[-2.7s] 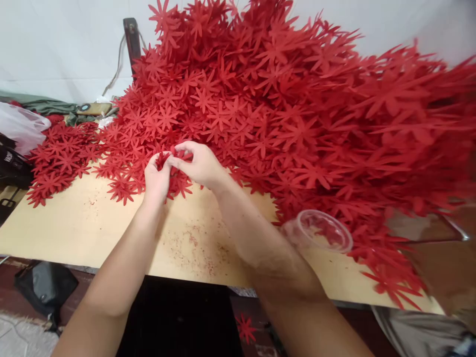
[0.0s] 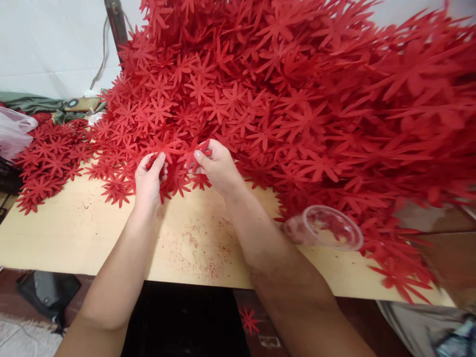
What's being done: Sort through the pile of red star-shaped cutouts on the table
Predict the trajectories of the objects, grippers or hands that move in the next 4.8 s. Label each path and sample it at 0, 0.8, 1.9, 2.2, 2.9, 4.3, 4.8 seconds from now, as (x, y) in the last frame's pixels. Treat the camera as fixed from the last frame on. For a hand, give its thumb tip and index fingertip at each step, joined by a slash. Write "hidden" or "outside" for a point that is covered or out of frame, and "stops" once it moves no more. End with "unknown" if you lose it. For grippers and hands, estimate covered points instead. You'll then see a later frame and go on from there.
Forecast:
stack of red star-shaped cutouts: (198, 154) (195, 153) (202, 155) (185, 163) (158, 156) (179, 161) (162, 157)
left hand: (169, 152)/(162, 160) (179, 156)/(175, 160) (162, 150)/(143, 140) (190, 161)/(186, 161) (156, 148)/(153, 140) (176, 159)/(170, 161) (162, 156)/(159, 150)
right hand: (189, 152)/(197, 154) (189, 149)/(194, 152) (189, 143)/(195, 162) (186, 140)/(192, 170) (180, 157)/(181, 146) (185, 153)/(190, 154) (190, 155)/(196, 139)

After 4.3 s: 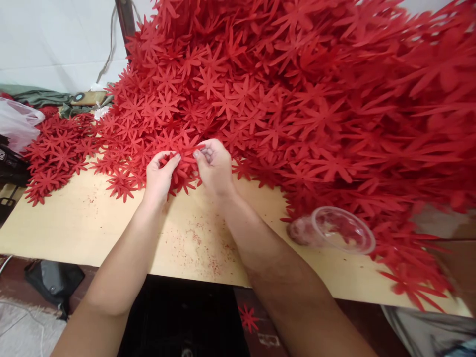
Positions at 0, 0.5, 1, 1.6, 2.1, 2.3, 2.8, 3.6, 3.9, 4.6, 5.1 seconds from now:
stack of red star-shaped cutouts: (184, 157) (166, 152) (175, 158) (177, 156) (175, 152) (173, 160) (207, 150) (206, 148) (188, 152) (188, 156) (183, 160)
left hand: (181, 154)/(175, 157) (167, 151)/(164, 145) (181, 150)/(178, 155) (179, 151)/(176, 153) (175, 151)/(171, 156) (181, 155)/(172, 160) (180, 153)/(172, 157) (167, 151)/(161, 148) (183, 158)/(177, 146) (159, 149)/(147, 139) (162, 149)/(161, 156)
right hand: (190, 148)/(196, 150) (196, 151)/(202, 134) (174, 162)/(175, 152) (198, 144)/(198, 149) (196, 141)/(200, 149) (174, 162)/(180, 163) (200, 142)/(206, 148) (203, 147)/(205, 146) (186, 151)/(192, 161) (181, 152)/(192, 165) (173, 161)/(182, 163)

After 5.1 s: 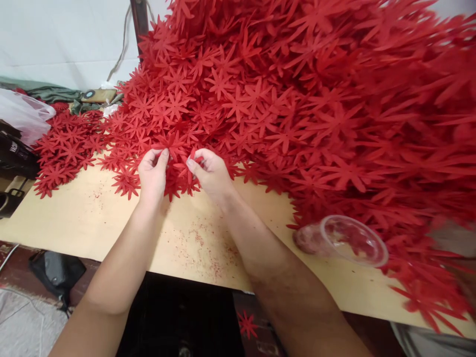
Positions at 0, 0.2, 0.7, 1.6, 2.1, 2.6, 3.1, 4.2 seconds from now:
stack of red star-shaped cutouts: (190, 160) (198, 158) (184, 154) (208, 147) (208, 150) (194, 157) (188, 155) hidden
left hand: (169, 148)/(168, 155) (176, 151)/(167, 153) (184, 157)/(172, 155) (168, 146)/(161, 156) (163, 152)/(149, 134) (193, 160)/(190, 153) (187, 157)/(179, 151) (110, 144)/(110, 134)
right hand: (180, 160)/(189, 163) (191, 151)/(196, 158) (194, 152)/(195, 164) (204, 148)/(209, 155) (201, 148)/(208, 152) (189, 150)/(195, 160) (190, 150)/(197, 157) (209, 155)/(204, 152)

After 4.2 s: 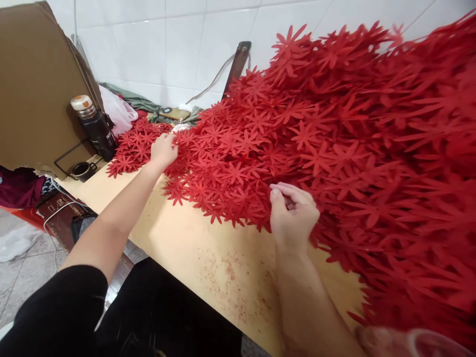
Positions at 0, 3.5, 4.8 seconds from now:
right hand: (275, 192)/(269, 187) (256, 213)/(272, 161) (268, 207)/(266, 165)

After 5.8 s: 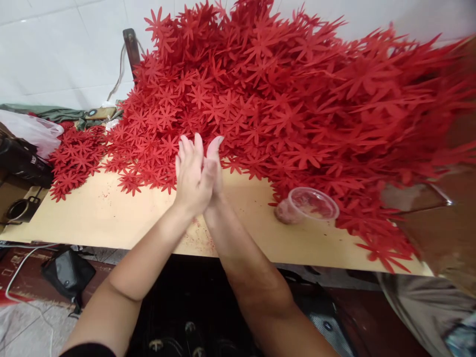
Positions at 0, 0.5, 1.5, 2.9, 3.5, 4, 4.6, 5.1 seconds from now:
thick stack of red star-shaped cutouts: (187, 172) (192, 181) (191, 171) (206, 158) stops
left hand: (209, 162)/(197, 134) (175, 139)/(185, 145) (190, 164)/(188, 179) (205, 160)/(201, 162) (196, 165)/(193, 166) (195, 154)/(185, 167) (193, 156)/(195, 155) (200, 162)/(192, 165)
right hand: (196, 145)/(178, 137) (196, 173)/(197, 172) (186, 175)/(192, 175) (206, 156)/(210, 155) (198, 163)/(203, 160) (200, 162)/(204, 161) (205, 163)/(208, 160) (201, 161)/(205, 163)

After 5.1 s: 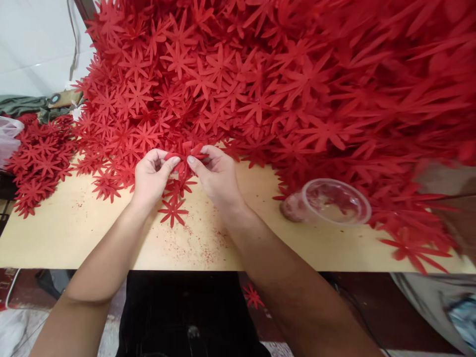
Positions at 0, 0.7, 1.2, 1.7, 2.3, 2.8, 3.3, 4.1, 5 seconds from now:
thick stack of red star-shaped cutouts: (187, 156) (200, 154) (188, 157) (185, 212) (189, 164) (215, 147) (203, 153) (187, 164) (209, 146)
red star-shaped cutout: hidden (174, 158) (174, 160) (158, 153) hidden hidden hidden hidden hidden
red star-shaped cutout: hidden hidden hidden hidden hidden hidden hidden (172, 154) (155, 148)
left hand: (183, 157)/(173, 161) (179, 154)/(166, 158) (187, 155)/(175, 162) (165, 146)/(151, 154) (179, 155)/(160, 166) (178, 160)/(171, 156) (166, 156)/(160, 167) (173, 151)/(158, 161) (159, 141)/(150, 150)
right hand: (182, 158)/(188, 158) (190, 158)/(194, 153) (179, 162)/(187, 156) (177, 229)/(171, 227) (181, 171)/(186, 157) (204, 146)/(215, 145) (192, 158)/(201, 149) (180, 168)/(184, 152) (198, 150)/(208, 146)

